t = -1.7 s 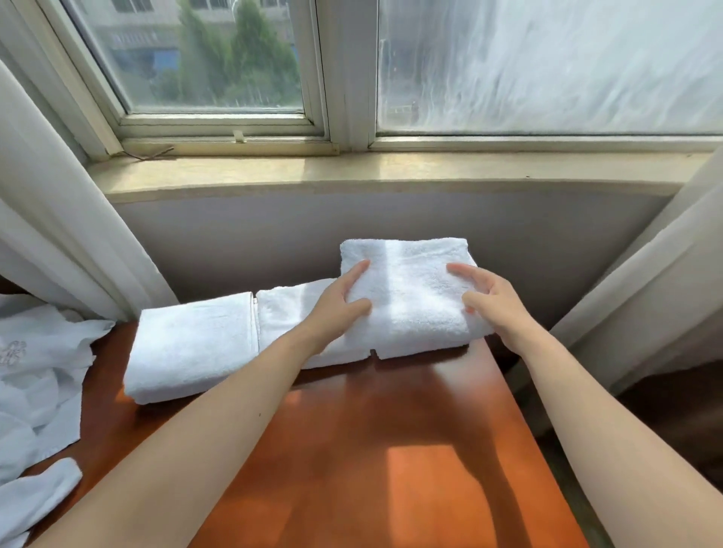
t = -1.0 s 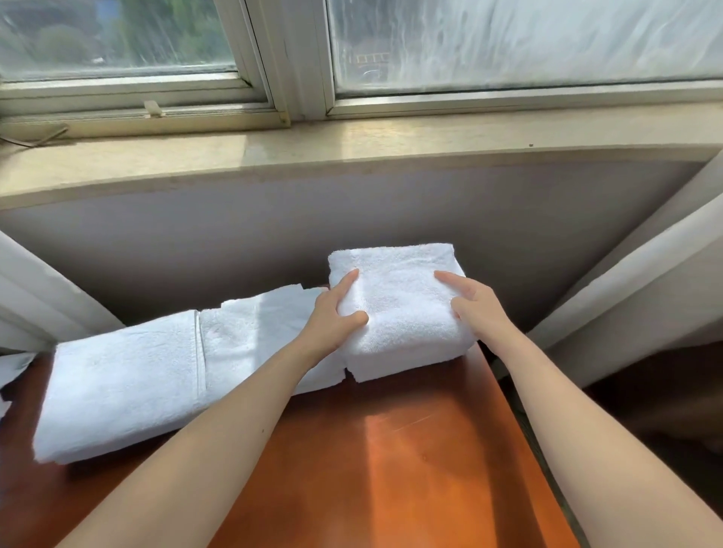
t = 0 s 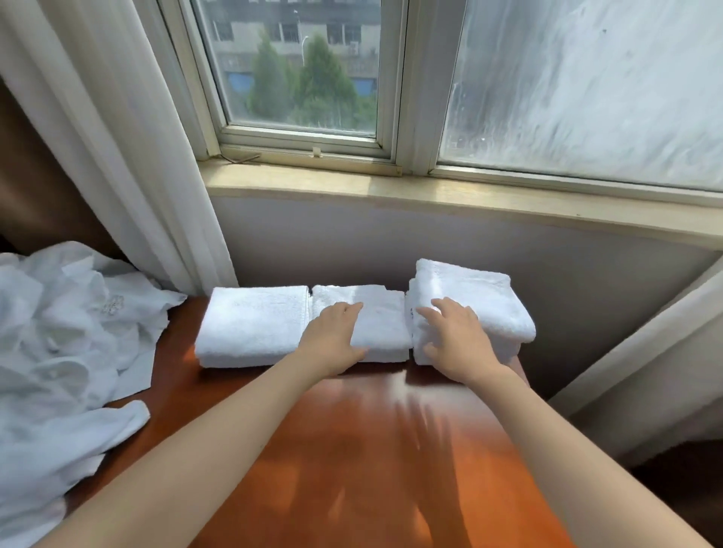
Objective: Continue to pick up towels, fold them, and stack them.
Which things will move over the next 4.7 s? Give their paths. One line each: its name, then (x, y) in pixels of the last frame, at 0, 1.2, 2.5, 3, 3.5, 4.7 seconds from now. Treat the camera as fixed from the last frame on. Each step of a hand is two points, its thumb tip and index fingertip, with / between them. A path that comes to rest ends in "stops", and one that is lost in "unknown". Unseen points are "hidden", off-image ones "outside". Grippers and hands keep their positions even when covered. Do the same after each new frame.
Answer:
white towel with red logo: (56, 454) (56, 454) (129, 522) (165, 463) (178, 460) (259, 457)
left hand: (362, 344)/(360, 297) outside outside (9, 397)/(7, 405) (68, 377)/(64, 386) (195, 378)/(201, 368)
right hand: (433, 343)/(420, 309) (22, 481)/outside outside (71, 349)/(59, 356) (107, 357)/(103, 363) (245, 363)/(241, 369)

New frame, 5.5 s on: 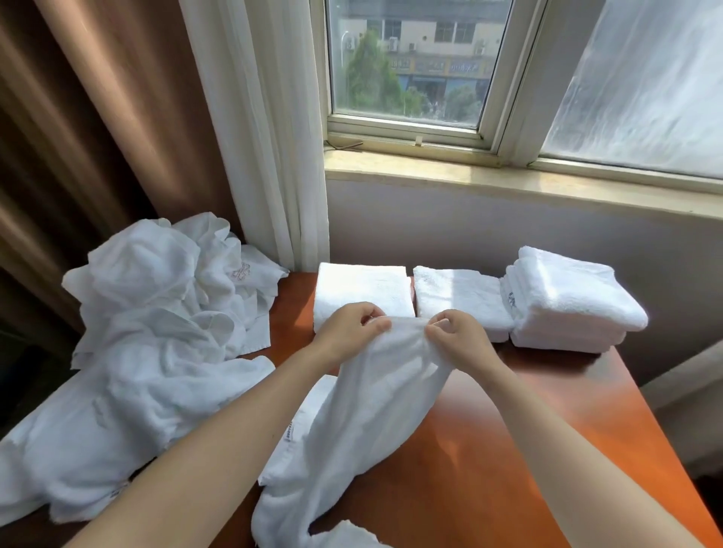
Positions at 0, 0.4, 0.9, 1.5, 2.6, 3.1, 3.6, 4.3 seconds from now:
white towel with red logo: (352, 416) (366, 423) (406, 429) (421, 428) (419, 436) (425, 420) (437, 395) (483, 353)
left hand: (386, 319)/(384, 325) (408, 320)/(405, 325) (430, 350)/(423, 348) (421, 362)/(402, 368) (427, 362)/(416, 358) (414, 323)/(402, 346) (444, 263)/(449, 267) (463, 198)/(464, 210)
right hand: (432, 328)/(427, 333) (421, 328)/(419, 334) (464, 337)/(463, 343) (490, 342)/(486, 349) (467, 356)/(469, 363) (494, 337)/(487, 343) (475, 276)/(462, 280) (451, 208)/(461, 207)

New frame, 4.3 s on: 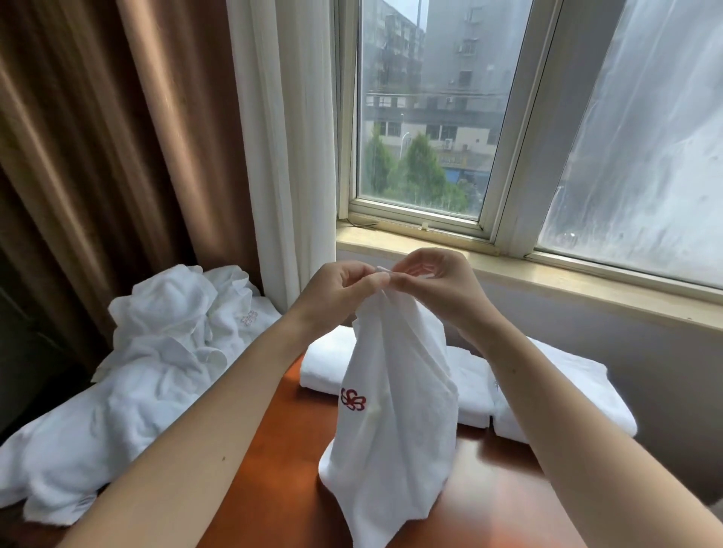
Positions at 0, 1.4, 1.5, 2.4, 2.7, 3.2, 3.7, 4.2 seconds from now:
white towel with red logo: (393, 407) (344, 415) (344, 412) (354, 400) (356, 362) (352, 351) (364, 363) (379, 344)
left hand: (385, 270)/(393, 281) (239, 311)/(248, 309) (238, 311)/(248, 308) (243, 304)/(251, 308) (224, 276)/(237, 275) (215, 260)/(226, 258) (254, 260)/(268, 262) (238, 264)/(251, 263)
right hand: (380, 278)/(390, 278) (423, 371)/(451, 378) (428, 357)/(439, 369) (453, 331)/(447, 337) (467, 276)/(463, 286) (472, 262)/(468, 266) (496, 285)/(489, 290) (529, 283)/(521, 300)

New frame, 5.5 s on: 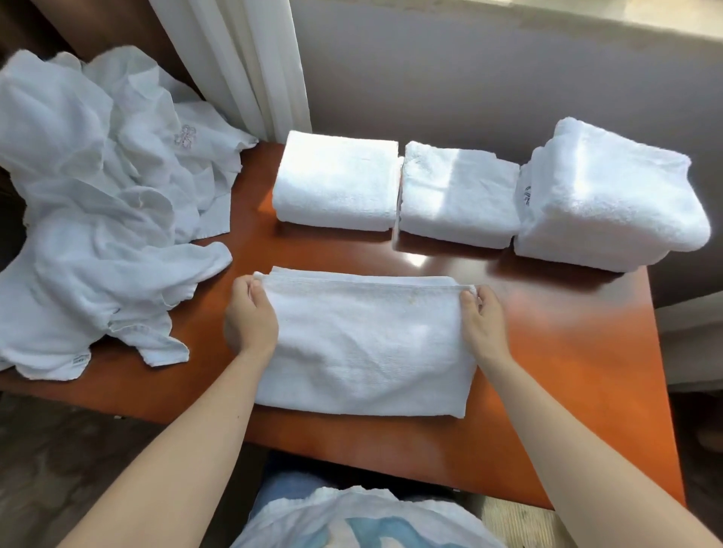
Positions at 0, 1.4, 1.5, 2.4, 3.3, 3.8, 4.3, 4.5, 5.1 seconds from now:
white towel with red logo: (364, 345) (361, 323) (362, 323) (359, 330) (367, 339) (364, 358) (363, 356) (362, 358) (360, 347)
left hand: (248, 281)/(255, 282) (278, 288)/(257, 270) (277, 301)/(252, 283) (267, 347)/(252, 344) (351, 340)/(341, 318) (337, 355)/(356, 319) (360, 433)/(360, 413) (359, 453)/(361, 415) (342, 448)/(341, 426)
right hand: (467, 294)/(471, 312) (455, 301)/(470, 293) (456, 314)/(472, 303) (447, 372)/(444, 357) (447, 348)/(428, 345) (415, 405)/(388, 406) (416, 477)/(401, 433) (433, 444)/(401, 429) (411, 388)/(422, 387)

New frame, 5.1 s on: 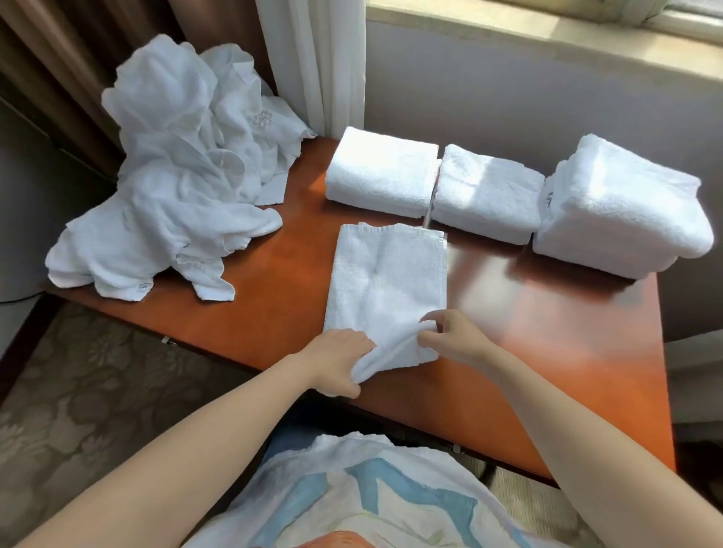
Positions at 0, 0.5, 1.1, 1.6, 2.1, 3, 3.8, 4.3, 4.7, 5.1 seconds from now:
white towel with red logo: (386, 299) (392, 270) (393, 261) (392, 266) (390, 261) (396, 268) (395, 268) (397, 275) (433, 240) (548, 182)
left hand: (358, 387)/(360, 366) (358, 269)/(350, 271) (360, 215)/(353, 224) (359, 225)/(344, 241) (347, 246)/(338, 265) (345, 249)/(336, 256) (352, 235)/(336, 244) (369, 269)/(354, 269) (405, 226)/(388, 217) (511, 164)/(484, 149)
right hand: (427, 339)/(436, 343) (441, 262)/(430, 266) (439, 224)/(432, 239) (439, 231)/(445, 242) (428, 265)/(443, 276) (439, 242)/(443, 255) (435, 251)/(450, 252) (428, 279)/(430, 283) (474, 246)/(494, 231) (610, 196)/(645, 180)

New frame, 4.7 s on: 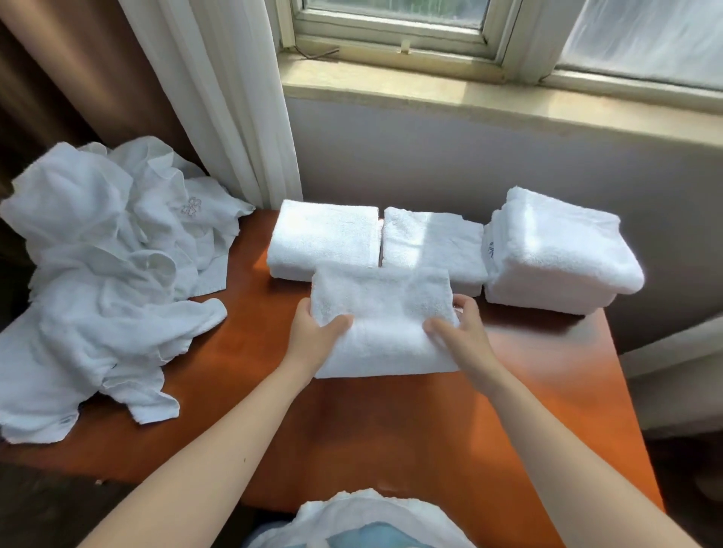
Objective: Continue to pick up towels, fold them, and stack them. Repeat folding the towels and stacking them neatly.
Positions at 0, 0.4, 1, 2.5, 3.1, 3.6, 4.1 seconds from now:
white towel with red logo: (384, 321) (483, 255) (595, 205) (565, 224) (565, 224) hidden hidden
left hand: (352, 315)/(334, 303) (443, 247)/(416, 228) (557, 185)/(526, 177) (438, 259)/(428, 221) (249, 330)/(229, 295) (116, 356)/(90, 326) (65, 309)/(46, 279)
right hand: (425, 321)/(443, 300) (542, 263)/(569, 243) (660, 210)/(698, 194) (503, 261)/(503, 223) (316, 309)/(300, 275) (185, 317)/(168, 283) (109, 290)/(101, 259)

